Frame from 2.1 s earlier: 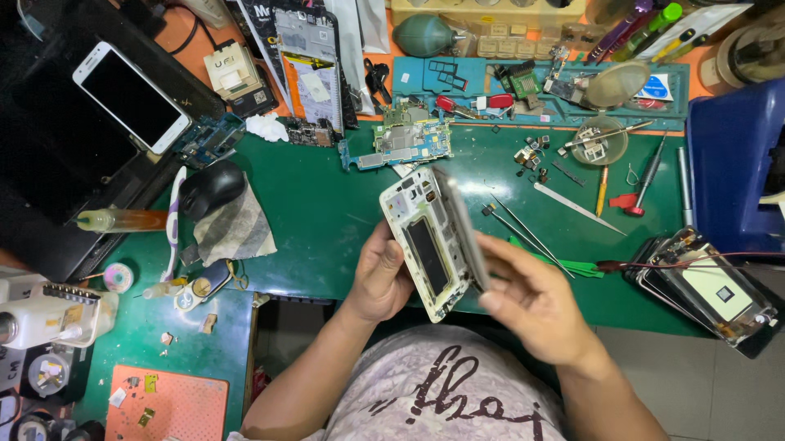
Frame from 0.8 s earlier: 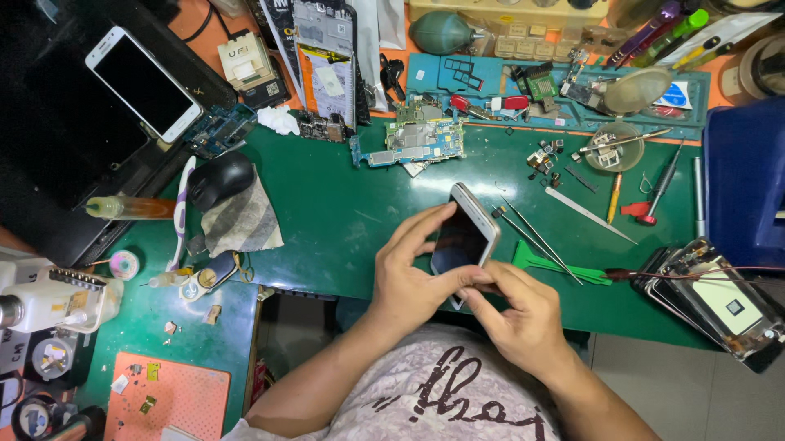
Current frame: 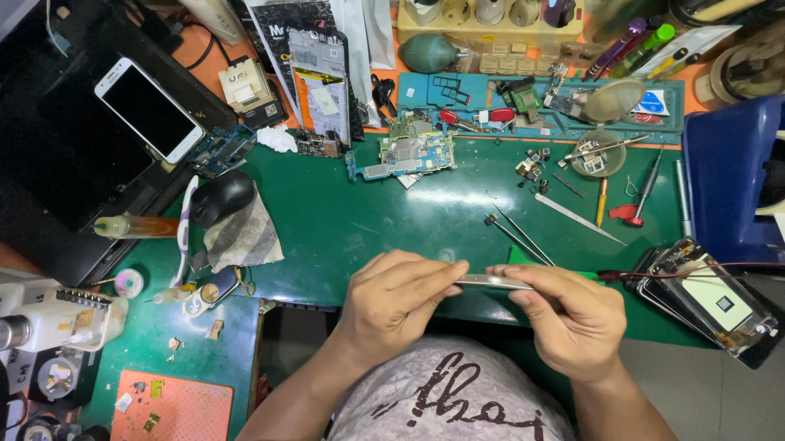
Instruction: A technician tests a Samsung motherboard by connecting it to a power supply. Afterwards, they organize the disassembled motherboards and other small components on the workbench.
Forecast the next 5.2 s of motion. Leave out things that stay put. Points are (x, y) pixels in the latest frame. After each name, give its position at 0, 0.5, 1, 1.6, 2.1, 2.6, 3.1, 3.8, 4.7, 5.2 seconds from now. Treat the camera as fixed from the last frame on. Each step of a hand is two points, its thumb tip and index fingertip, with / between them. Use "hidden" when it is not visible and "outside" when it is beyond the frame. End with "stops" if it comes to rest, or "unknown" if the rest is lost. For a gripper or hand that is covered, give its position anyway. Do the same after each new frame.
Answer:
white smartphone: (478, 283) (479, 278) (475, 282) (441, 302) (443, 283) (440, 282) (437, 281) (504, 329) outside (759, 304)
green plastic pry tool: (549, 266) (549, 266) (549, 266) (549, 266) (549, 266) (549, 266) (549, 266) (549, 266) (602, 282) (550, 270)
small black phone component: (491, 219) (491, 219) (491, 219) (491, 219) (491, 219) (526, 203) (515, 190) stops
left hand: (456, 283)/(464, 267) (437, 287)/(440, 273) (421, 273)/(420, 256) (425, 346)/(458, 272) (427, 323)/(451, 254) (431, 323)/(446, 250) (431, 319)/(444, 250) (497, 354)/(513, 287) (579, 285)/(598, 267) (532, 273)/(544, 265)
right hand: (515, 288)/(509, 276) (520, 305)/(526, 271) (531, 270)/(525, 240) (470, 298)/(465, 281) (513, 242)/(516, 237) (529, 208)/(529, 204) (537, 253)/(543, 241) (492, 352)/(515, 295) (774, 386)/outside (743, 342)/outside

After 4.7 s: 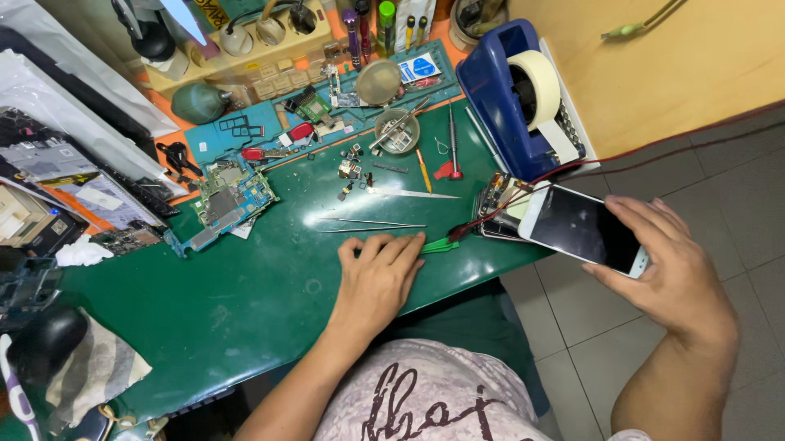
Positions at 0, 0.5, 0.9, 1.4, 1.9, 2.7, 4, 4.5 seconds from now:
white smartphone: (585, 229) (540, 213) (529, 219) stops
green plastic pry tool: (434, 246) (394, 260) (394, 256) (385, 257) (355, 266) (362, 238) (409, 159) (409, 159)
metal tweezers: (374, 225) (374, 225) (374, 225) (374, 225) (374, 225) (344, 228) (422, 171) (422, 171)
red and black power leads with clips: (472, 225) (472, 225) (455, 230) hidden hidden hidden hidden hidden
long blue motherboard: (223, 224) (223, 224) (223, 224) (223, 224) (251, 202) (239, 275) (377, 255) (383, 251)
green motherboard with silver shields: (228, 201) (228, 201) (228, 201) (228, 201) (242, 189) (252, 256) (270, 266) (325, 253)
left hand: (416, 259)/(422, 236) (374, 267)/(381, 255) (375, 266)/(378, 251) (362, 271)/(367, 260) (240, 233)/(210, 180) (259, 292)/(206, 250) (298, 302)/(254, 265) (347, 295)/(318, 256)
right hand: (590, 269)/(608, 202) (552, 245)/(566, 182) (537, 168)/(527, 167) unknown

